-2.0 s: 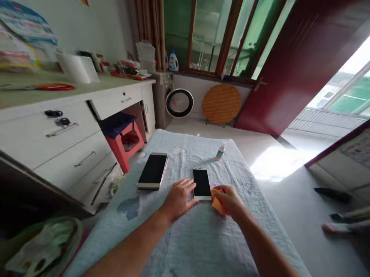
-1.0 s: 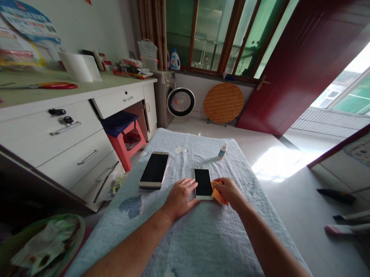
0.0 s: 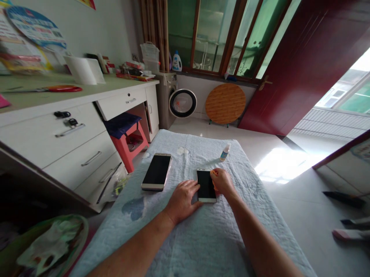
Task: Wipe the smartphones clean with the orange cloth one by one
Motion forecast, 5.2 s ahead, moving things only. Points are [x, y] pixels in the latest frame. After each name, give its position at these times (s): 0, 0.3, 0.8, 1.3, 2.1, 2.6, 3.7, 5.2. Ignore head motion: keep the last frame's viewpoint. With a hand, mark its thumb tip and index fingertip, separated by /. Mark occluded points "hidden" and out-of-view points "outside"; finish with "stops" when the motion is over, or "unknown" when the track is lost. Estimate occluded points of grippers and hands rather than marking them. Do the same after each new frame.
orange cloth: [216, 177] [212, 170] [205, 166] [198, 166] hidden hidden hidden hidden
left hand: [205, 203]/[201, 186] [204, 204]/[202, 187] [202, 203]/[202, 187] [201, 203]/[202, 187] [201, 204]/[202, 187] [202, 204]/[203, 190] [201, 202]/[195, 176] [199, 205]/[199, 185]
right hand: [211, 173]/[210, 175] [212, 167]/[209, 168] [208, 168]/[204, 169] [200, 167]/[197, 168] [199, 166]/[197, 169] [196, 176]/[195, 179] [196, 190]/[197, 193] [196, 197]/[196, 199]

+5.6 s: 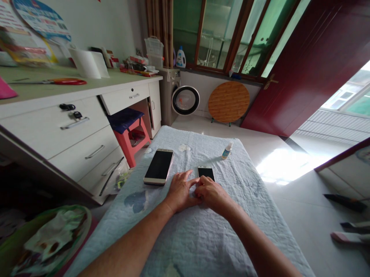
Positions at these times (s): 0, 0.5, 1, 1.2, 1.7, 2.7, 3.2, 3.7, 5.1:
white smartphone: [208, 182] [208, 182] [208, 182] [208, 182] [209, 183] [203, 178] [202, 178] [203, 183] [204, 184]
orange cloth: hidden hidden [220, 201] [223, 194] [222, 194] [213, 195] [212, 195] [212, 189] [207, 194]
left hand: [200, 202]/[200, 181] [202, 208]/[201, 180] [203, 210]/[202, 180] [204, 209]/[203, 181] [207, 206]/[204, 183] [206, 194]/[203, 180] [197, 189]/[197, 182] [199, 194]/[196, 188] [207, 201]/[200, 185]
right hand: [198, 198]/[198, 200] [201, 201]/[201, 205] [215, 194]/[210, 196] [220, 184]/[216, 185] [218, 184]/[217, 185] [210, 184]/[206, 182] [209, 184]/[205, 184] [212, 187]/[206, 185] [207, 196]/[202, 198]

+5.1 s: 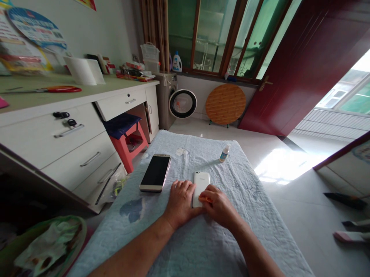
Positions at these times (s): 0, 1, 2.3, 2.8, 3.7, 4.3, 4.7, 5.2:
orange cloth: [205, 199] [207, 184] [197, 202] [207, 207] [208, 206] [209, 205] [209, 197] [201, 201]
right hand: [205, 202]/[201, 204] [207, 185]/[204, 187] [198, 202]/[198, 210] [212, 208]/[204, 212] [198, 208]/[191, 209] [212, 206]/[206, 209] [210, 197]/[207, 199] [202, 202]/[201, 208]

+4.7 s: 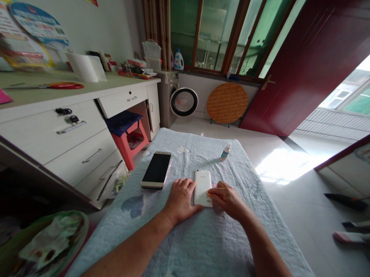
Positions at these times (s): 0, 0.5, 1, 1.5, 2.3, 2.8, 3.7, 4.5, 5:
orange cloth: [210, 195] [202, 199] [212, 201] [211, 203] [212, 203] [210, 203] [210, 188] [209, 193] [214, 200]
right hand: [211, 195]/[207, 197] [202, 199]/[201, 205] [216, 202]/[211, 206] [215, 204]/[212, 210] [216, 203]/[211, 208] [212, 204]/[208, 209] [211, 190]/[209, 194] [212, 194]/[207, 195] [218, 200]/[212, 203]

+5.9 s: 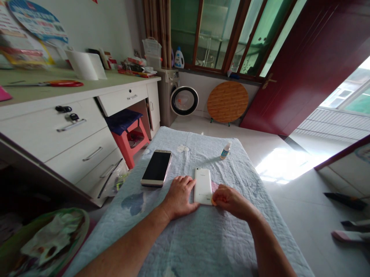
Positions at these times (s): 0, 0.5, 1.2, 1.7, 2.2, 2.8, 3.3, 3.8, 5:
orange cloth: [214, 201] [213, 202] [204, 185] [207, 191] [208, 183] [198, 195] [201, 181] hidden hidden
left hand: [199, 204]/[198, 184] [199, 205]/[199, 184] [199, 205]/[198, 184] [200, 205]/[199, 183] [200, 204]/[199, 184] [199, 204]/[198, 184] [199, 206]/[198, 183] [199, 203]/[197, 178] [198, 204]/[196, 176]
right hand: [219, 202]/[214, 204] [217, 204]/[213, 205] [205, 185]/[202, 188] [208, 192]/[207, 199] [210, 185]/[206, 185] [198, 195]/[199, 202] [202, 180]/[200, 186] [195, 193]/[192, 196] [196, 177]/[194, 179]

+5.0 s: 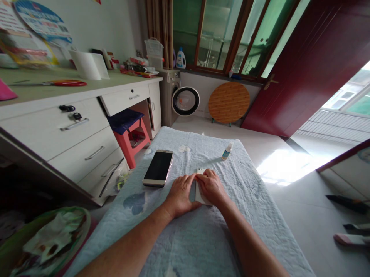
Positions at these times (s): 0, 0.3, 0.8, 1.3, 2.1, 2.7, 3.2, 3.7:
orange cloth: hidden hidden hidden hidden [196, 171] [199, 167] [203, 168] [202, 168]
left hand: [200, 204]/[197, 176] [200, 204]/[197, 176] [199, 205]/[195, 178] [198, 204]/[194, 174] [201, 205]/[201, 180] stops
right hand: [198, 178]/[195, 180] [198, 188]/[194, 190] [197, 178]/[193, 179] [196, 194]/[193, 198] [196, 169]/[194, 171] [200, 166]/[198, 168] [205, 167]/[202, 170] [204, 167]/[202, 170]

